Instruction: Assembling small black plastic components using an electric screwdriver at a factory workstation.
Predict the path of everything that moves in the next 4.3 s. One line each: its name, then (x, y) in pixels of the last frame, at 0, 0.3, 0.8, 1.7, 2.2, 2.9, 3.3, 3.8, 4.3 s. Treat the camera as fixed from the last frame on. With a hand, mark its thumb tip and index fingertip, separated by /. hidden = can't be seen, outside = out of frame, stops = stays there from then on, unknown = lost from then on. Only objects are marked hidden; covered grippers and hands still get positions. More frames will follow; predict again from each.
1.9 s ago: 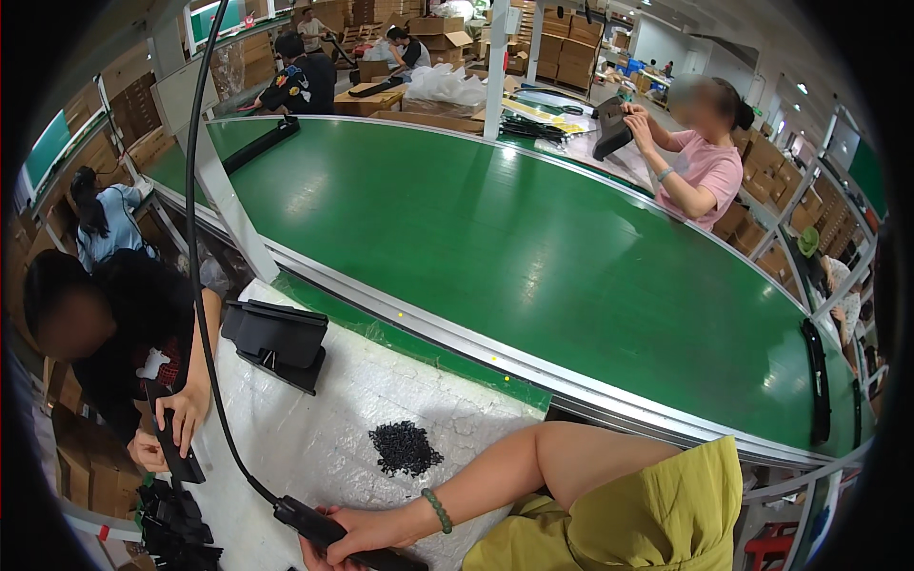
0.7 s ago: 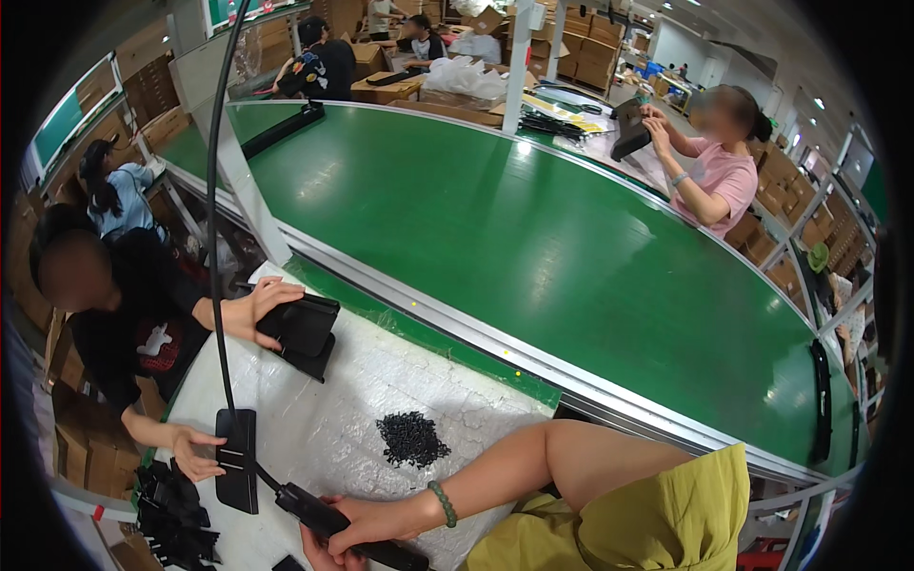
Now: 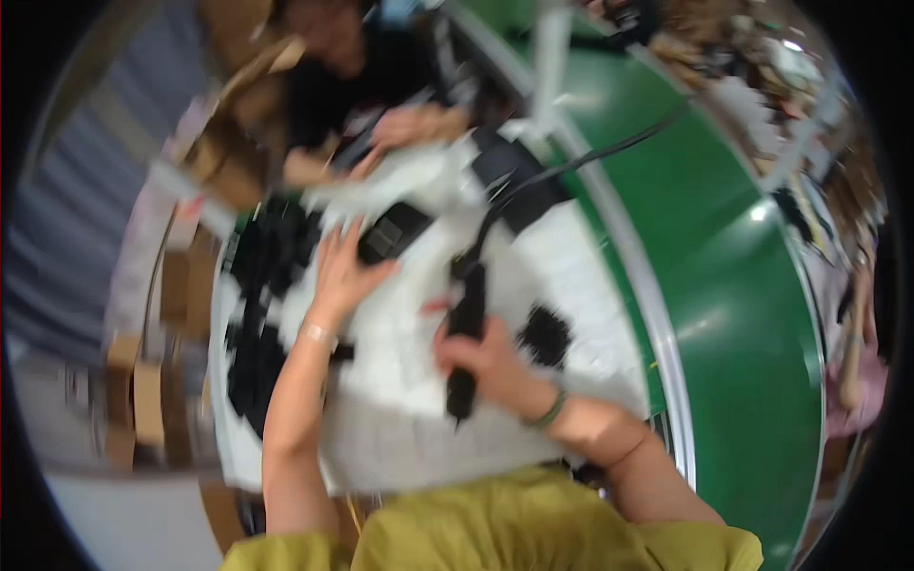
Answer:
black electric screwdriver: (466, 340) (450, 358) (657, 351) (609, 381) (552, 474) (550, 475) (550, 461) (560, 443) (560, 437)
long black plastic base plate: (391, 236) (387, 253) (445, 428) (445, 425) (434, 429) (434, 429) (434, 429) (434, 429) (444, 428)
small black plastic cover plate: (343, 351) (343, 351) (343, 351) (343, 351) (343, 351) (343, 351) (343, 351) (342, 355) (440, 423)
left hand: (391, 268)/(358, 214) (388, 289)/(364, 247) (425, 458)/(422, 403) (497, 407)/(499, 384) (491, 421)/(486, 414) (482, 435)/(458, 422) (477, 453)/(472, 409) (354, 352)/(334, 340) (444, 430)/(450, 406)
right hand: (441, 346)/(428, 313) (428, 370)/(412, 330) (632, 358)/(626, 297) (634, 375)/(631, 297) (551, 514)/(579, 470) (564, 526)/(609, 478) (578, 503)/(607, 445) (582, 468)/(613, 402) (599, 469)/(606, 411)

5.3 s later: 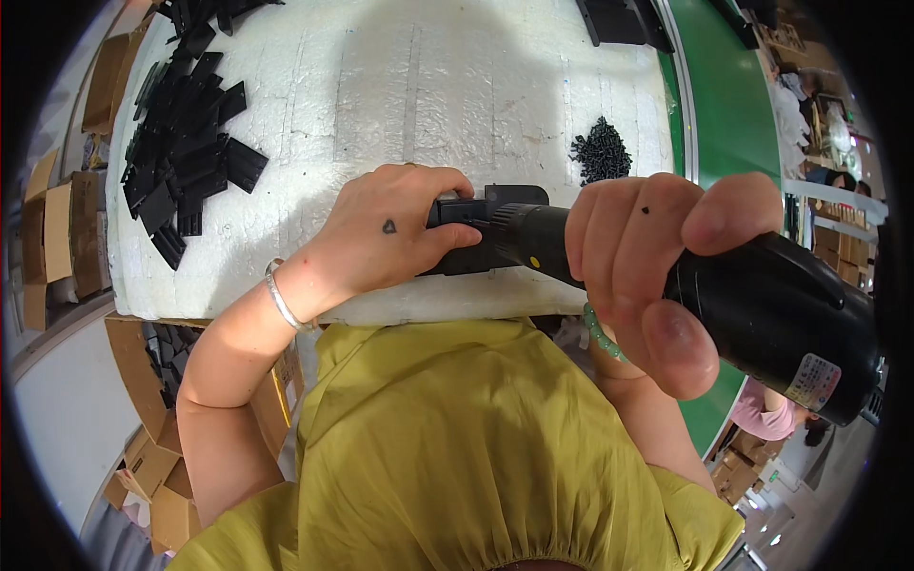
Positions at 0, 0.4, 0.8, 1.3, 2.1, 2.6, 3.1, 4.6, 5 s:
black electric screwdriver: (685, 283) (644, 266) (607, 244) (760, 164) (735, 167) (725, 163) (774, 216) (657, 354) (636, 340)
long black plastic base plate: (464, 231) (464, 234) (461, 235) (483, 221) (488, 228) (488, 228) (488, 228) (487, 221) (482, 218)
small black plastic cover plate: (457, 218) (457, 220) (459, 219) (476, 215) hidden hidden hidden (484, 214) (482, 211)
left hand: (473, 234)/(459, 198) (474, 232)/(462, 200) (474, 232)/(464, 202) (472, 233)/(470, 189) (547, 167)/(561, 146) (549, 166)/(567, 146) (572, 163)/(571, 141) (486, 233)/(475, 186) (485, 226)/(472, 182)
right hand: (646, 325)/(713, 196) (539, 294)/(615, 206) (493, 294)/(569, 192) (755, 144)/(772, 102) (708, 144)/(722, 114) (698, 143)/(713, 114) (778, 208)/(801, 168) (589, 405)/(657, 342) (557, 390)/(626, 325)

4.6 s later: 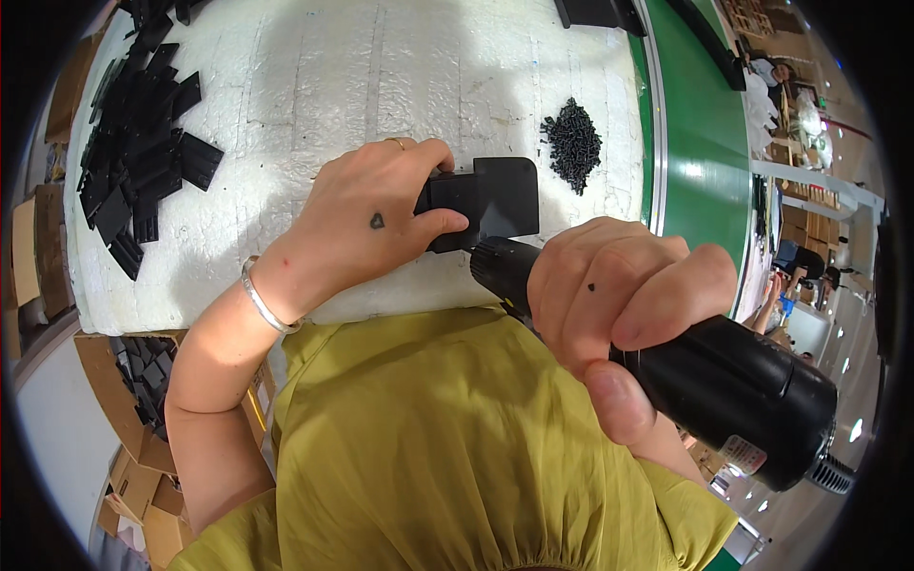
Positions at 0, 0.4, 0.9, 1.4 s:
black electric screwdriver: (657, 343) (635, 330) (645, 203) (634, 194)
long black plastic base plate: (454, 207) (449, 204) (533, 150) (494, 184)
small black plastic cover plate: (451, 200) (450, 197) (521, 178) (495, 204)
left hand: (453, 219)/(440, 170) (452, 212)/(437, 167) (511, 201)/(488, 118) (312, 247)/(319, 170)
right hand: (588, 400)/(656, 330) (553, 387)/(623, 314) (537, 234)/(595, 125) (530, 262)/(544, 126)

